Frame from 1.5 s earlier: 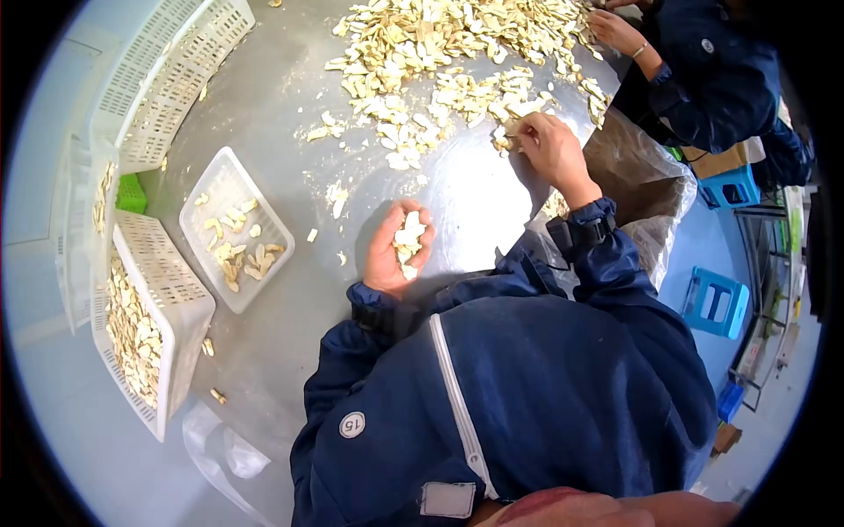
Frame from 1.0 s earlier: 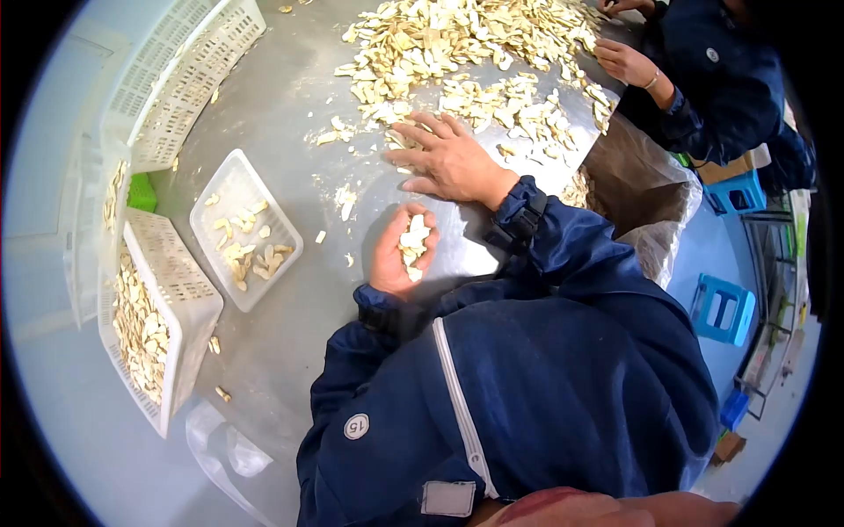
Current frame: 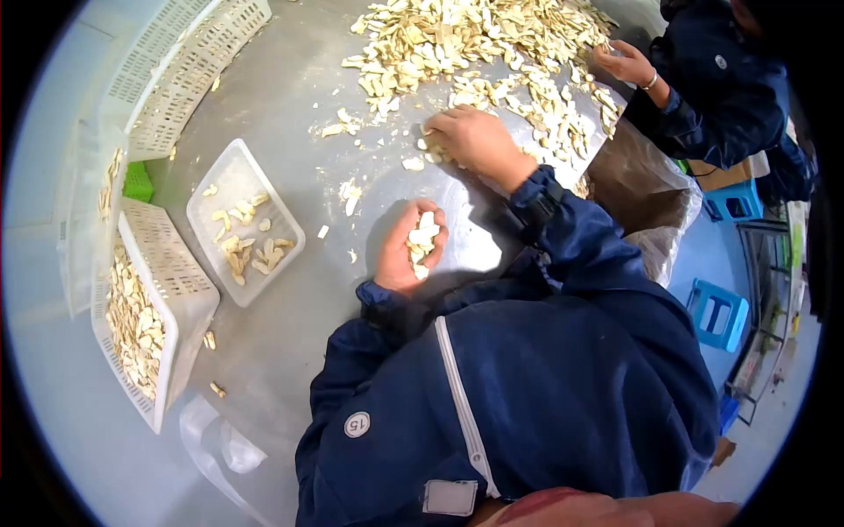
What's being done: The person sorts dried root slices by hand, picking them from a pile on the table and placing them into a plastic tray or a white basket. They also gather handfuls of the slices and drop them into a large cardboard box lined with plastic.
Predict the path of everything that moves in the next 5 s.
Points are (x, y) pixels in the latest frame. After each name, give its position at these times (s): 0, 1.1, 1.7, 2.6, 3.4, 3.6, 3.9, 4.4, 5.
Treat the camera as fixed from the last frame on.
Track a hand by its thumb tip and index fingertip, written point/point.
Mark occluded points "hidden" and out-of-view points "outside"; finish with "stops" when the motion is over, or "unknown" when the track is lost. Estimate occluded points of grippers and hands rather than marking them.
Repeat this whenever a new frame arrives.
right hand: (439, 134)/(429, 125) (525, 144)/(518, 133) (440, 165)/(439, 156) (446, 185)/(440, 172) (597, 140)/(600, 127) (557, 127)/(556, 108) (466, 112)/(460, 93) (575, 123)/(564, 99) (564, 132)/(568, 127)

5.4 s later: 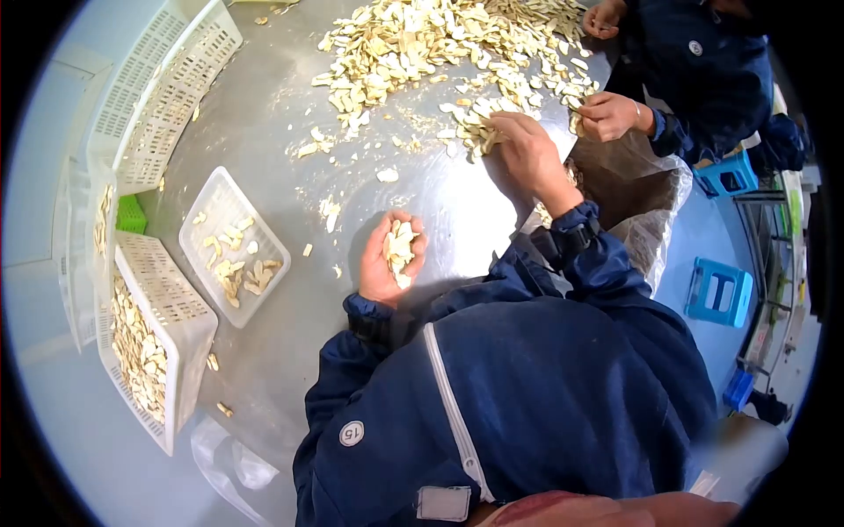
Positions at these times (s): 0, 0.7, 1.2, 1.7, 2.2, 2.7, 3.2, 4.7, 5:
left hand: (382, 220)/(403, 219) (384, 219)/(404, 220) (384, 218)/(403, 221) (384, 217)/(405, 221) (385, 217)/(405, 220) (381, 220)/(405, 220) (376, 225)/(399, 217) (134, 358)/(133, 336) (351, 256)/(369, 247)
right hand: (501, 134)/(489, 122) (567, 134)/(568, 125) (360, 102)/(353, 70) (459, 49)/(456, 42) (480, 90)/(470, 84) (462, 96)/(460, 90) (276, 203)/(249, 174) (453, 210)/(444, 194) (430, 215)/(417, 205)

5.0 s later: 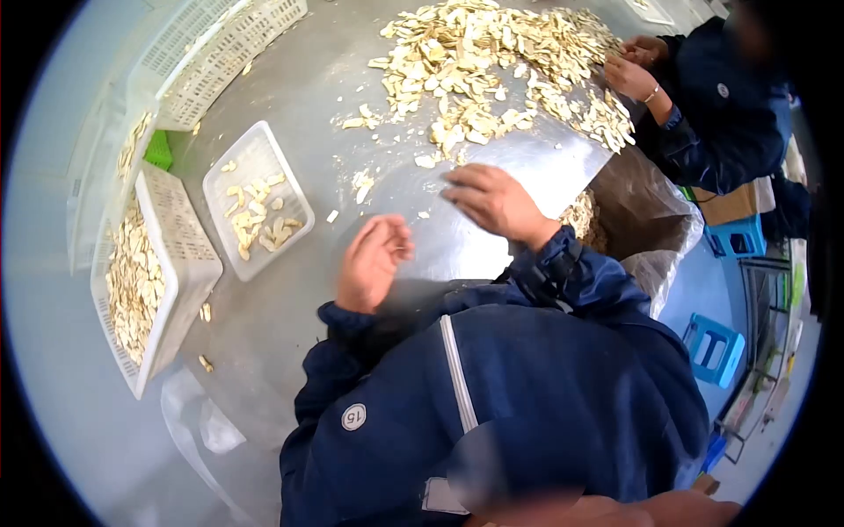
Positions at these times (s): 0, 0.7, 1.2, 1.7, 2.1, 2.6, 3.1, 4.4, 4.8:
small bunch of dried root slices: hidden hidden hidden hidden (446, 220) (437, 234) (440, 230) (403, 226) (404, 225)
pale dried root slice: hidden hidden hidden hidden hidden (507, 172) (487, 188) hidden hidden
left hand: (379, 225)/(398, 221) (414, 215)/(428, 211) (435, 208)/(448, 205) (432, 206)/(453, 203) (434, 212)/(448, 212) (439, 219)/(444, 215) (433, 206)/(454, 204) (401, 204)/(414, 211) (402, 201)/(413, 207)
right hand: (460, 205)/(450, 192) (506, 146)/(498, 107) (511, 134)/(511, 125) (509, 167)/(507, 155) (526, 148)/(523, 138) (516, 180)/(515, 165) (494, 194)/(500, 187) (459, 197)/(453, 166) (504, 174)/(497, 162)

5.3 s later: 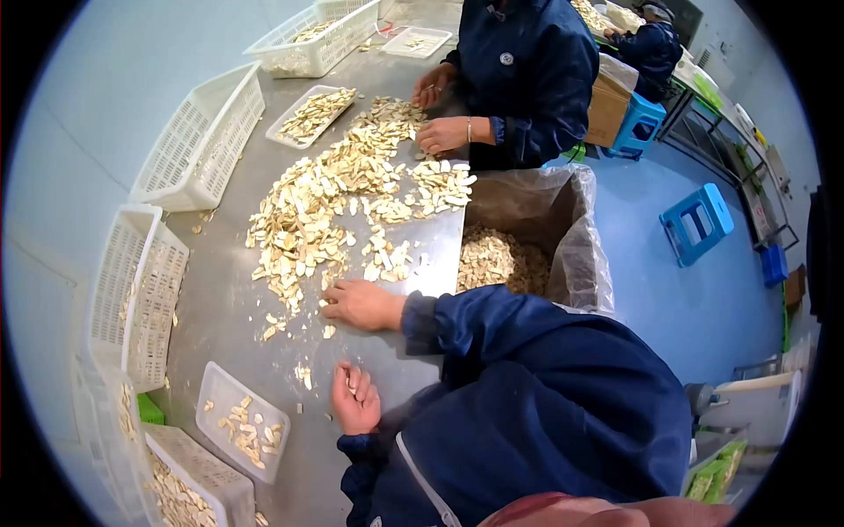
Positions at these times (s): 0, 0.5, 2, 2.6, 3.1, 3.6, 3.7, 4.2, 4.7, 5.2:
right hand: (340, 319)/(322, 312) (357, 292)/(333, 281) (389, 257)/(380, 254) (386, 257)/(377, 245) (370, 225)/(359, 208) (312, 268)/(296, 255) (330, 268)/(312, 255) (324, 264)/(305, 265) (290, 342)/(282, 333) (298, 298)/(294, 290)

